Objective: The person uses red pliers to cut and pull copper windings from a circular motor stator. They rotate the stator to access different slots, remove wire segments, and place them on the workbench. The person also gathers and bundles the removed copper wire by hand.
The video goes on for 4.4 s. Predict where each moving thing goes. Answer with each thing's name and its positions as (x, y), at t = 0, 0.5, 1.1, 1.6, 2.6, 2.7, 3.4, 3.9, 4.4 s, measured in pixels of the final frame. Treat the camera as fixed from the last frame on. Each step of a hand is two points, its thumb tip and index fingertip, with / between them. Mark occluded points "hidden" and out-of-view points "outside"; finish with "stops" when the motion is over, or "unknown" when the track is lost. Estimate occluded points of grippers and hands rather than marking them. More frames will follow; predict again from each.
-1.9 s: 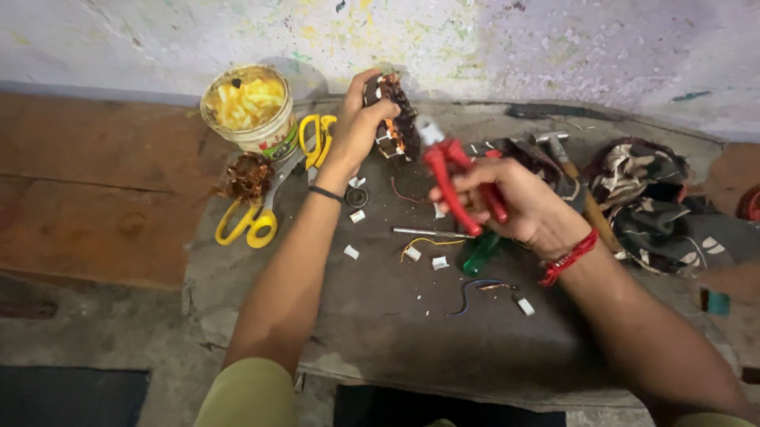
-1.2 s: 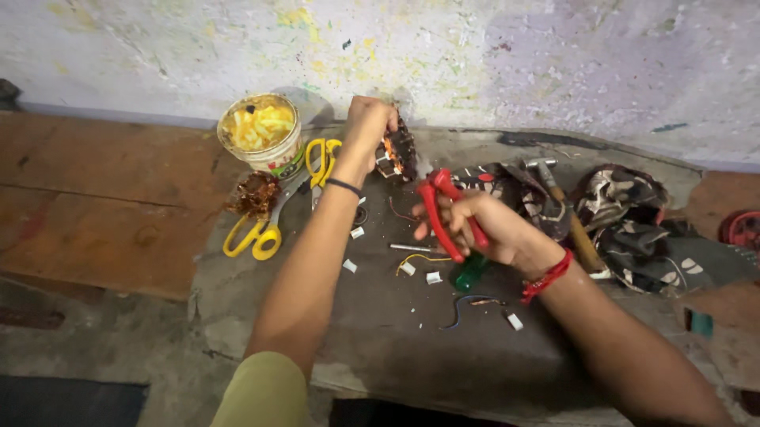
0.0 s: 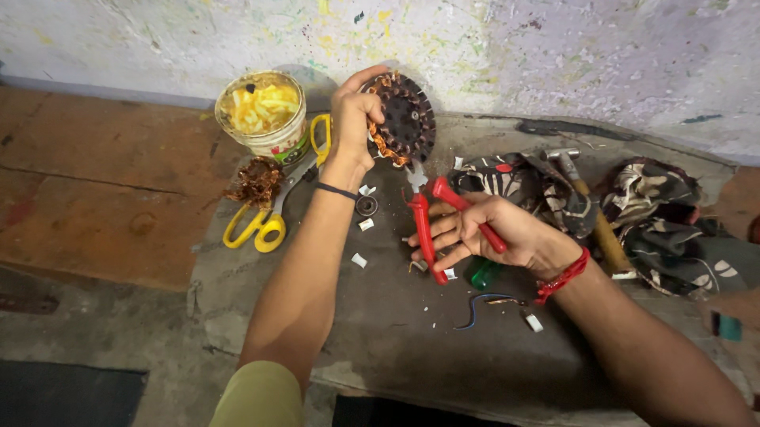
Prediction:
circular motor stator with copper windings: (398, 120) (409, 118) (402, 111) (402, 111) (403, 107) (405, 106) (406, 106) (401, 106) (392, 103)
left hand: (377, 109)/(388, 70) (385, 112)/(398, 61) (374, 108)/(382, 61) (377, 108)/(387, 58) (374, 107)/(381, 55) (374, 109)/(381, 55) (380, 105)/(389, 50) (376, 105)/(380, 48) (366, 102)/(369, 48)
right hand: (468, 231)/(416, 211) (448, 239)/(429, 228) (452, 239)/(421, 216) (452, 236)/(424, 223) (444, 240)/(422, 231) (443, 241)/(423, 231) (439, 245)/(416, 227) (422, 214)/(423, 235) (430, 249)/(408, 231)

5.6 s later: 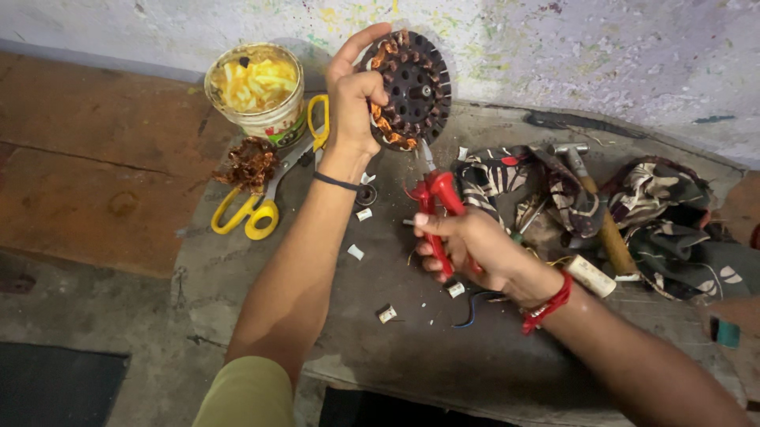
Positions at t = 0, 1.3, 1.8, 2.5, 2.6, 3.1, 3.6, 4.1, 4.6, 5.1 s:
red-handled cutting pliers: (436, 185) (437, 186) (427, 191) (437, 192) (438, 193) (439, 191) (444, 187) (449, 184) (500, 142) (469, 173)
circular motor stator with copper windings: (406, 90) (408, 91) (404, 90) (418, 98) (419, 98) (415, 89) (410, 79) (412, 88) (397, 81) (398, 72)
left hand: (379, 89)/(389, 26) (379, 88)/(389, 27) (371, 90)/(384, 26) (387, 103)/(407, 32) (388, 103)/(412, 34) (381, 96)/(393, 24) (363, 97)/(377, 19) (361, 102)/(386, 21) (356, 84)/(362, 25) (364, 94)/(351, 16)
right hand: (424, 226)/(423, 233) (415, 215)/(422, 231) (416, 237)/(416, 232) (452, 236)/(436, 235) (450, 237)/(435, 234) (413, 219)/(424, 221) (447, 236)/(421, 218) (472, 232)/(419, 218) (486, 186)/(486, 130) (478, 220)/(456, 189)

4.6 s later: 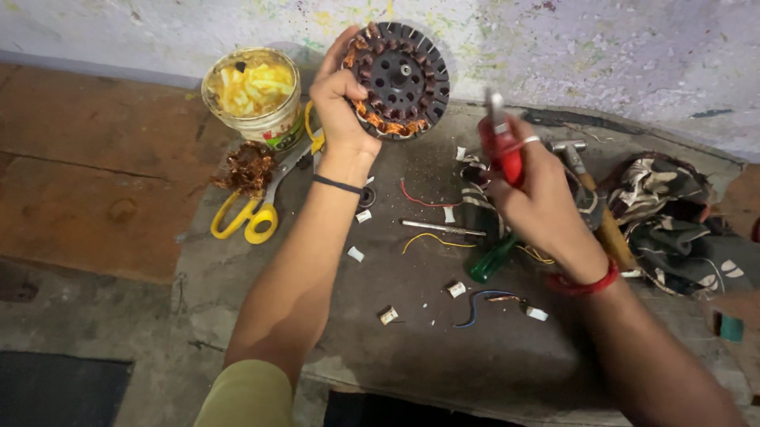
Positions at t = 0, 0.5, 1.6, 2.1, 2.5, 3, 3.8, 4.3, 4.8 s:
red-handled cutting pliers: (501, 140) (470, 171) (462, 180) (486, 148) (492, 142) (476, 150) (466, 170) (477, 149) (472, 171)
circular motor stator with copper windings: (395, 81) (397, 72) (422, 81) (386, 77) (391, 89) (400, 97) (407, 102) (401, 94) (409, 97)
left hand: (355, 85)/(359, 26) (363, 94)/(348, 17) (382, 99)/(380, 21) (349, 87)/(347, 30) (353, 84)/(354, 42) (369, 97)/(363, 55) (382, 100)/(375, 55) (376, 98)/(359, 50) (384, 99)/(379, 49)
right hand: (487, 184)/(486, 128) (480, 218)/(457, 187) (465, 205)/(473, 168) (490, 194)/(455, 166) (504, 194)/(479, 157) (495, 197)/(490, 119) (484, 202)/(483, 173) (488, 196)/(494, 123) (480, 206)/(475, 187)

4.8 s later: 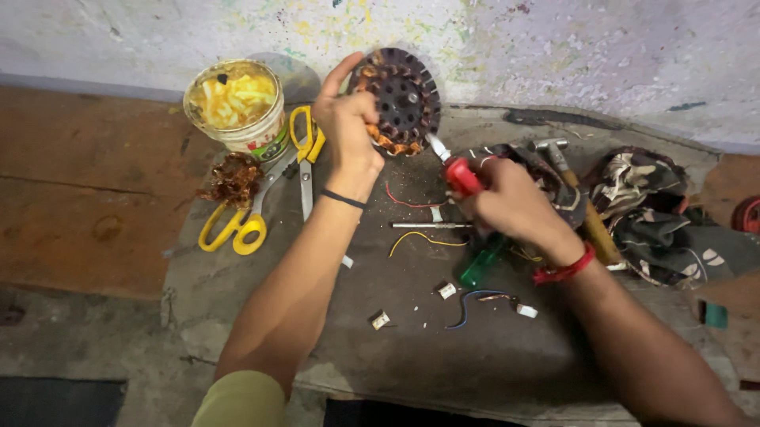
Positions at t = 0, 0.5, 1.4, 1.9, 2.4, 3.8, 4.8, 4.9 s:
red-handled cutting pliers: (458, 172) (464, 147) (415, 188) (425, 193) (434, 200) (460, 184) (478, 145) (475, 153)
circular motor stator with copper windings: (393, 102) (371, 93) (391, 86) (399, 84) (406, 86) (423, 91) (419, 125) (444, 125)
left hand: (369, 104)/(361, 55) (330, 94)/(329, 55) (341, 105)/(355, 60) (347, 109)/(353, 39) (355, 108)/(357, 38) (407, 86)/(373, 42) (436, 100)/(414, 45) (465, 111)/(445, 46)
right hand: (468, 206)/(463, 187) (479, 159)/(447, 168) (445, 243)/(383, 191) (452, 238)/(387, 202) (424, 229)/(424, 219) (449, 214)/(444, 214) (440, 175)/(477, 135) (437, 172)/(473, 137)

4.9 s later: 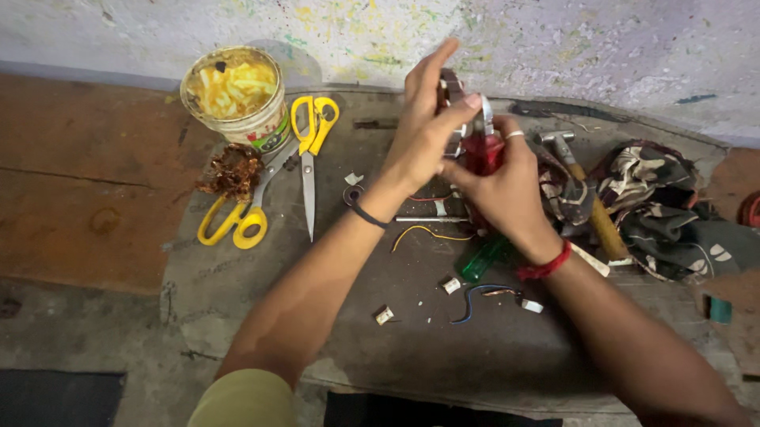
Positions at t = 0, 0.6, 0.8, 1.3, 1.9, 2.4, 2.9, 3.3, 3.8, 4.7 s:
red-handled cutting pliers: (484, 146) (533, 127) (569, 108) (523, 145) (518, 163) (529, 135) (490, 142) (474, 129) (464, 162) (456, 164)
circular motor stator with copper windings: (452, 116) (468, 121) (471, 122) (479, 118) (480, 128) (398, 121) stops
left hand: (476, 101)/(456, 33) (434, 129)/(419, 71) (454, 118)/(426, 68) (449, 97)/(428, 91) (480, 119)/(458, 105) (428, 100)/(391, 91) (431, 102)/(377, 73) (420, 92)/(362, 92) (424, 88)/(364, 91) (420, 94)/(367, 87)
right hand: (444, 164)/(482, 129) (515, 129)/(520, 125) (553, 100)/(548, 104) (516, 111)/(508, 126) (501, 140)/(499, 141) (516, 121)/(511, 131) (509, 180)/(466, 163) (499, 173)/(475, 142) (471, 193)/(461, 136) (473, 192)/(449, 143)

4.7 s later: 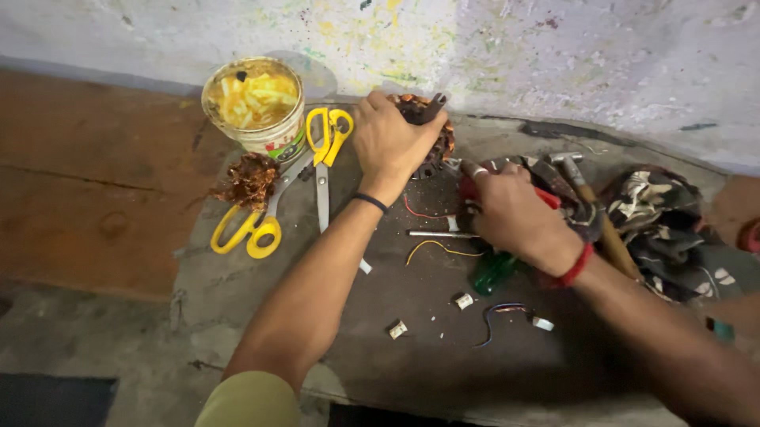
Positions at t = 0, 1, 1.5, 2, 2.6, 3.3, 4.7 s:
red-handled cutting pliers: (473, 181) (468, 174) (463, 175) (502, 188) (482, 181) (469, 182) (474, 144)
left hand: (441, 113)/(388, 103) (429, 106)/(378, 100) (419, 104)/(375, 100) (418, 104)/(379, 102) (426, 106)/(380, 106) (428, 110)/(379, 103) (411, 103)/(377, 99)
right hand: (489, 210)/(467, 161) (469, 192)/(464, 155) (483, 194)/(447, 189) (532, 218)/(498, 192) (501, 220)/(472, 159) (489, 209)/(492, 194) (494, 180)/(485, 126)

